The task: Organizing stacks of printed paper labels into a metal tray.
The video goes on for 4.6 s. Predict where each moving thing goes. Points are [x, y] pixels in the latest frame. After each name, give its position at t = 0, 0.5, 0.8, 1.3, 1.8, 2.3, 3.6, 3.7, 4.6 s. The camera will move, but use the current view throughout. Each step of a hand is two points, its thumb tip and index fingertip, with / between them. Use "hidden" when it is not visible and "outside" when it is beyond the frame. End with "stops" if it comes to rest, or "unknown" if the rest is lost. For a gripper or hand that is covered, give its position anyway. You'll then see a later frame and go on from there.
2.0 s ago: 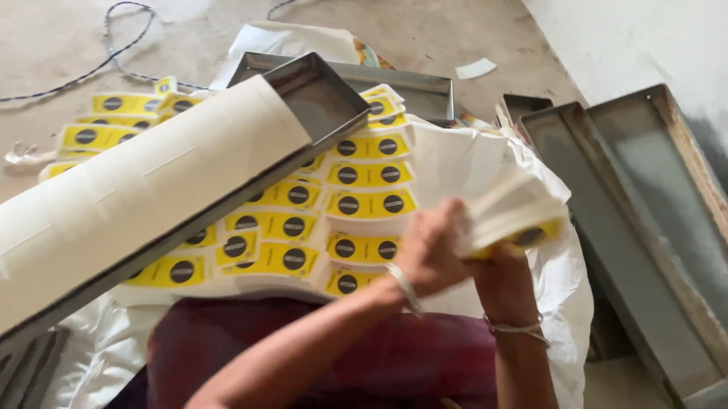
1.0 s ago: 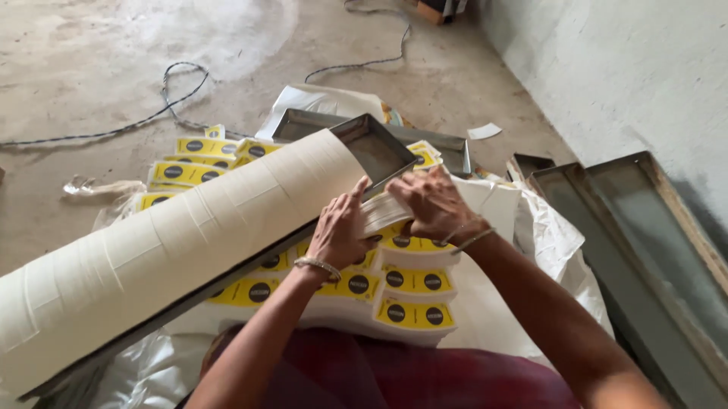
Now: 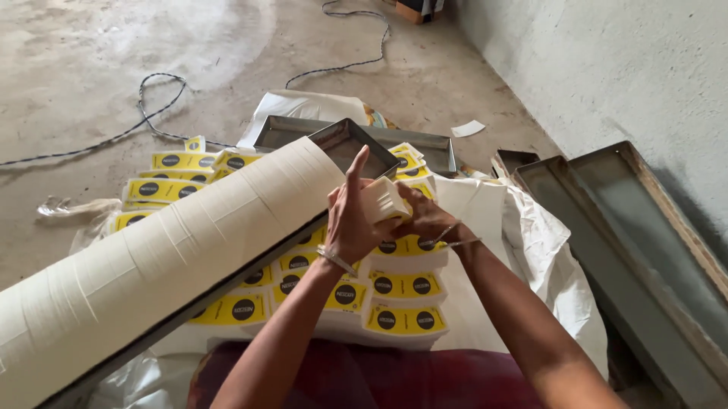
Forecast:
stack of yellow printed labels: [383, 202] [384, 216] [384, 216] [386, 215] [403, 214] [412, 206] [409, 204] [399, 202] [393, 213]
left hand: [398, 226]/[359, 148] [335, 206]/[338, 198] [332, 212]/[329, 199] [330, 213]/[347, 209] [321, 222]/[316, 209] [398, 230]/[396, 162] [397, 236]/[385, 181] [404, 232]/[380, 173] [400, 238]/[361, 174]
right hand: [391, 234]/[392, 183] [416, 243]/[395, 194] [423, 236]/[398, 194] [409, 233]/[398, 196] [435, 224]/[402, 193] [418, 231]/[412, 192] [421, 230]/[409, 177] [423, 216]/[400, 172] [410, 244]/[403, 189]

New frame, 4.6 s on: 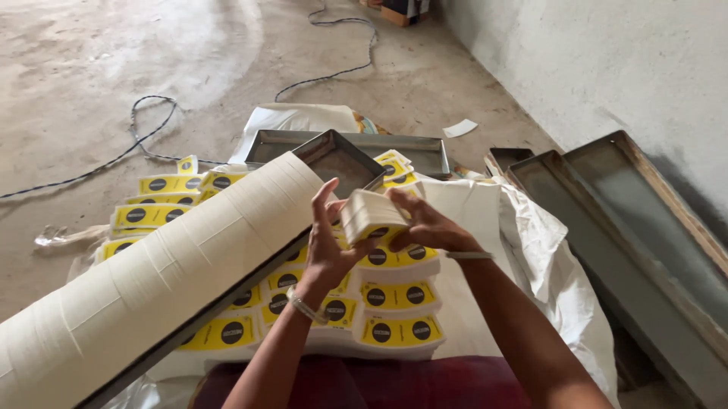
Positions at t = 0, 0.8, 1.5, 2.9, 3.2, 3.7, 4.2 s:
stack of yellow printed labels: [372, 218] [372, 222] [377, 217] [326, 159] [332, 162] stops
left hand: [379, 244]/[335, 181] [320, 213]/[341, 206] [388, 254]/[348, 178] [321, 190]/[323, 160] [328, 197]/[330, 171] [336, 207]/[333, 181] [342, 212]/[343, 178]
right hand: [392, 248]/[383, 192] [409, 240]/[386, 196] [407, 224]/[379, 196] [343, 177]/[340, 162] [344, 204]/[345, 159] [363, 191]/[351, 170] [360, 191]/[352, 177]

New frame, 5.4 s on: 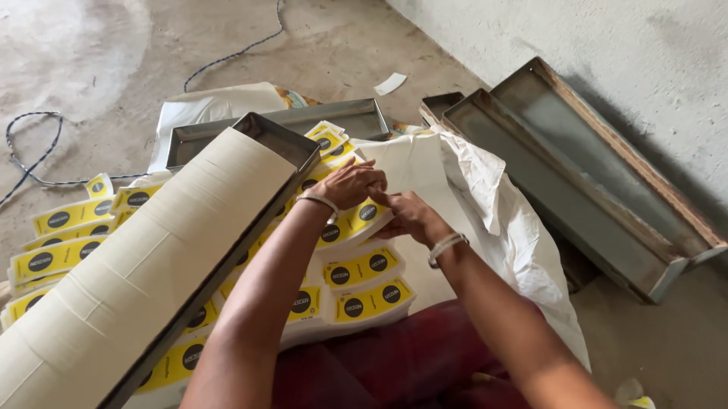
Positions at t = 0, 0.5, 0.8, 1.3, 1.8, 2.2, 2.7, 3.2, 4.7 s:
stack of yellow printed labels: [353, 222] [372, 215] [453, 229] [464, 217] [501, 226] [639, 258] [392, 315] [373, 349] [389, 362]
left hand: [378, 191]/[380, 189] [377, 191]/[383, 189] [371, 185]/[384, 180] [403, 195]/[402, 180] [449, 240]/[460, 244] [397, 274]/[410, 269] [336, 352]/[316, 324] [361, 347]/[365, 325] [343, 335]/[365, 332]
right hand: [374, 190]/[370, 206] [355, 225]/[371, 216] [466, 228]/[461, 225] [477, 219]/[477, 215] [523, 225]/[520, 218] [617, 214]/[598, 232] [432, 262]/[408, 255] [403, 327]/[376, 307] [406, 317]/[397, 288]

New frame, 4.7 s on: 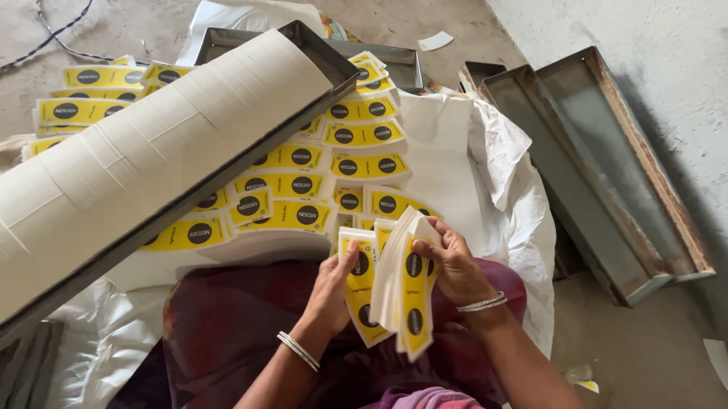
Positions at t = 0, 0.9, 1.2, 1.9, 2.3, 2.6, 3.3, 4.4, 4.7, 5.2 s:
stack of yellow printed labels: [389, 282] [382, 323] [368, 291] [373, 330] [350, 293] [351, 292] [379, 293] [366, 306] [372, 319] [364, 304]
small bunch of loose yellow labels: [404, 209] [404, 209] [404, 209] [404, 209] [400, 214] [405, 226] [429, 241] [427, 253] [414, 256] [418, 251]
left hand: [354, 247]/[373, 252] [359, 289]/[415, 287] [357, 257]/[374, 223] [381, 309]/[368, 264] [353, 278]/[354, 251] [354, 279]/[354, 266] [383, 284]/[383, 262] [361, 288]/[382, 262] [367, 302]/[385, 280] [359, 288]/[371, 254]
right hand: [417, 243]/[411, 221] [381, 236]/[363, 226] [440, 233]/[401, 232] [375, 320]/[355, 313] [404, 216]/[427, 181] [417, 229]/[424, 215] [439, 256]/[430, 240] [439, 262]/[443, 249] [423, 264]/[428, 258] [428, 262]/[424, 254]

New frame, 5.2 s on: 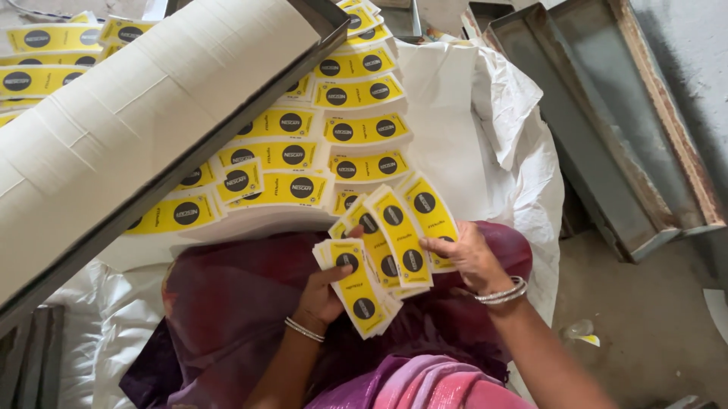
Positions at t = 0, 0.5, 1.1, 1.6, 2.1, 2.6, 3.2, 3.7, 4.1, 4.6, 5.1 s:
stack of yellow printed labels: [356, 286] [361, 276] [356, 294] [356, 288] [375, 325] [350, 280] [245, 196] [241, 166] [236, 177] [214, 187] [220, 197]
small bunch of loose yellow labels: [412, 228] [461, 213] [389, 248] [410, 252] hidden hidden hidden hidden hidden hidden hidden
left hand: [350, 271]/[362, 234] [362, 260]/[360, 224] [343, 277]/[368, 242] [344, 247]/[368, 246] [341, 256]/[413, 269] [357, 311]/[346, 290] [183, 230]/[189, 201] [167, 239]/[137, 210] [260, 226]/[195, 170] [232, 214]/[155, 169] [220, 216]/[132, 166]
right hand: [422, 240]/[417, 232] [457, 219]/[450, 219] [381, 266]/[368, 249] [437, 264]/[421, 249] [380, 301]/[355, 244] [376, 277]/[340, 252] [292, 209]/[254, 160] [252, 184]/[225, 164] [268, 180]/[242, 158] [240, 185]/[219, 158] [256, 207]/[243, 173]

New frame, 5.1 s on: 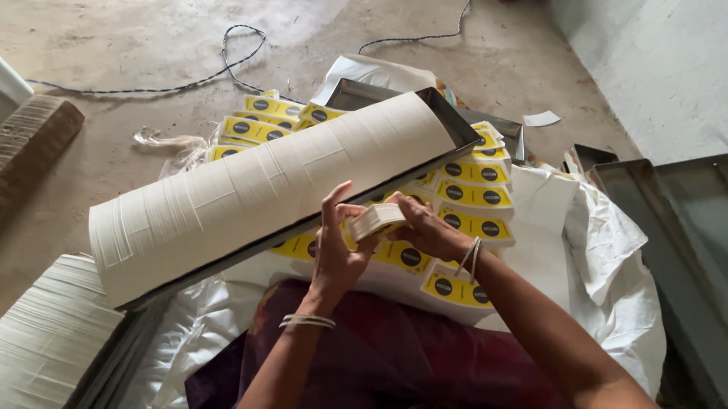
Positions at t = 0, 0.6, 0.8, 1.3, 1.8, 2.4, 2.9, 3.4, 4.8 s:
stack of yellow printed labels: [377, 222] [401, 215] [403, 214] [409, 211] [414, 166] [446, 117] [449, 115] hidden hidden
left hand: [377, 234]/[346, 183] [383, 243]/[368, 198] [384, 239]/[373, 198] [383, 234]/[379, 194] [387, 179]/[388, 128] [425, 123]/[433, 107] [437, 129]/[442, 107] [466, 149]/[469, 146] [487, 244]/[515, 241]
right hand: [390, 238]/[389, 211] [421, 233]/[427, 168] [419, 230]/[437, 169] [468, 193]/[449, 173] [425, 187]/[429, 163] [453, 116]/[452, 117] [460, 147]/[450, 124] [529, 221]/[527, 216] [480, 265]/[480, 266]

